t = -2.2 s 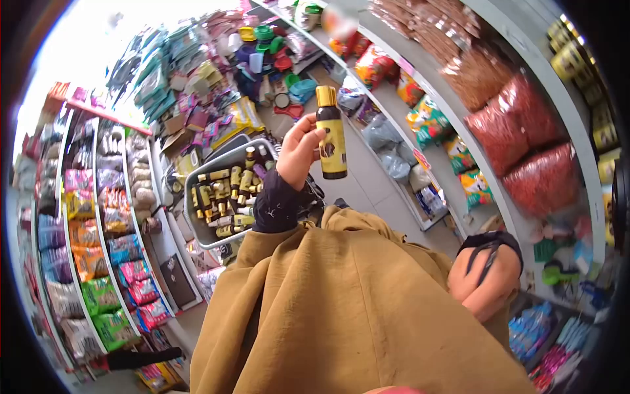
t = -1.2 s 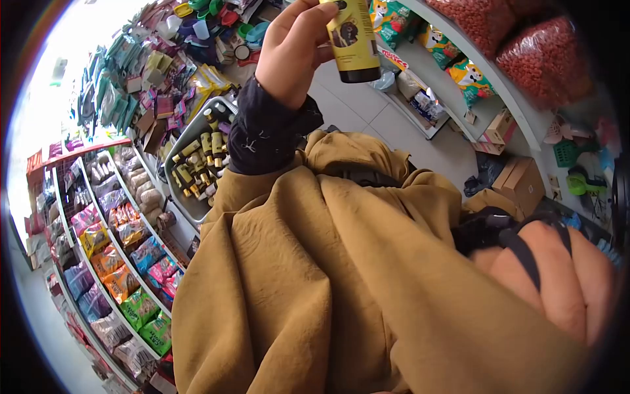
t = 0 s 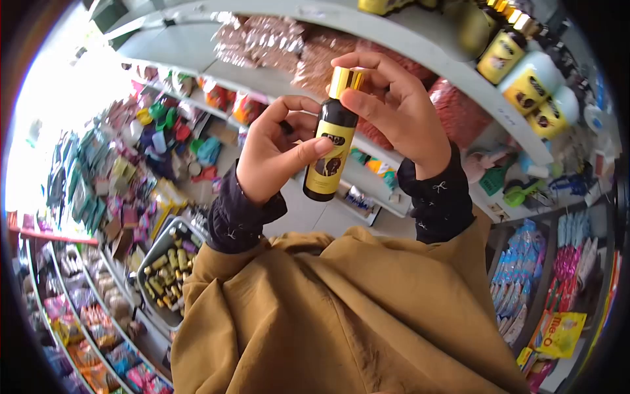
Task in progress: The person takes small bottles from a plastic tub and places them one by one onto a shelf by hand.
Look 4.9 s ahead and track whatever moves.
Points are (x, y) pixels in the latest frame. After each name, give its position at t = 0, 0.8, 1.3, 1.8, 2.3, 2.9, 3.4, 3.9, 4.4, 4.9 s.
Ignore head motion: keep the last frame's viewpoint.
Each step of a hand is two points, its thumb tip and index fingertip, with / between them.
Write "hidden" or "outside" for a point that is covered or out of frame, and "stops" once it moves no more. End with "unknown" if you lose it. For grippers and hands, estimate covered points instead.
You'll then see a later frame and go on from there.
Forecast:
dark bottle with yellow label and gold cap: (332, 140) outside outside outside outside outside hidden hidden hidden hidden
gray plastic tub of bottles: (172, 273) (172, 273) (172, 273) (172, 273) (172, 273) (172, 273) (172, 273) (174, 279) (186, 276) (194, 281)
left hand: (323, 136)/(322, 105) (422, 78)/(433, 39) (416, 76)/(429, 41) (416, 80)/(429, 40) (418, 82)/(431, 42) (261, 188)/(264, 182) (205, 294)/(206, 293) (202, 305)/(195, 302) (218, 300)/(212, 297) (229, 307)/(222, 304)
right hand: (351, 98)/(338, 62) outside outside outside outside (278, 123)/(274, 113) (200, 259)/(198, 255) (230, 272)/(220, 272) (239, 260)/(229, 259) (244, 262)/(234, 262)

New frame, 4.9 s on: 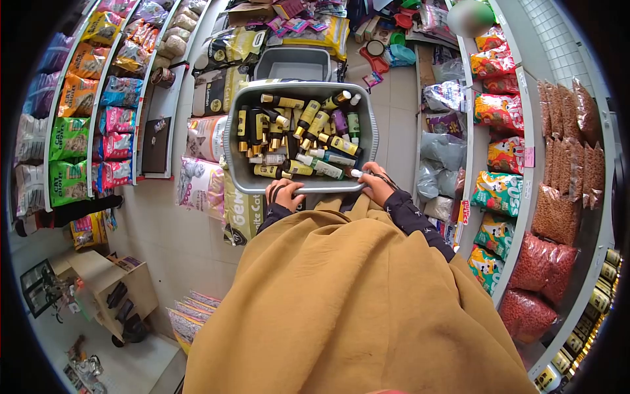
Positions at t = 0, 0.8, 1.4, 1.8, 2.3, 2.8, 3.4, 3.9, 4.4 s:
dark bottle with yellow label and yellow cap: (258, 129) (262, 127) (398, 197) (508, 262) (524, 310) (362, 204) (324, 173) (326, 181) hidden
dark bottle with yellow label and gold cap: (243, 127) (243, 127) (243, 127) (243, 127) (243, 127) (243, 127) (244, 142) (291, 153) (514, 307)
left hand: (302, 197)/(300, 187) (271, 132)/(253, 124) (364, 175)/(365, 163) (419, 192)/(421, 168) (466, 252)/(474, 229) (323, 181)/(327, 173) (265, 153)/(247, 142) (272, 144)/(269, 130) (491, 232)/(506, 207)
right hand: (365, 191)/(361, 181) (359, 171)/(355, 157) (385, 154)/(366, 139) (474, 197)/(472, 161) (515, 254)/(527, 222) (378, 185)/(382, 169) (338, 168)/(341, 160) (360, 171)/(360, 160) (502, 251)/(510, 221)

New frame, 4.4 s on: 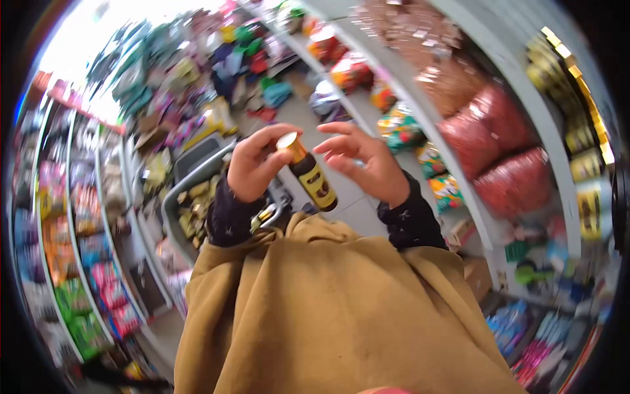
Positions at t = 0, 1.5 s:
left hand: (294, 153)/(296, 126) (536, 156)/(560, 133)

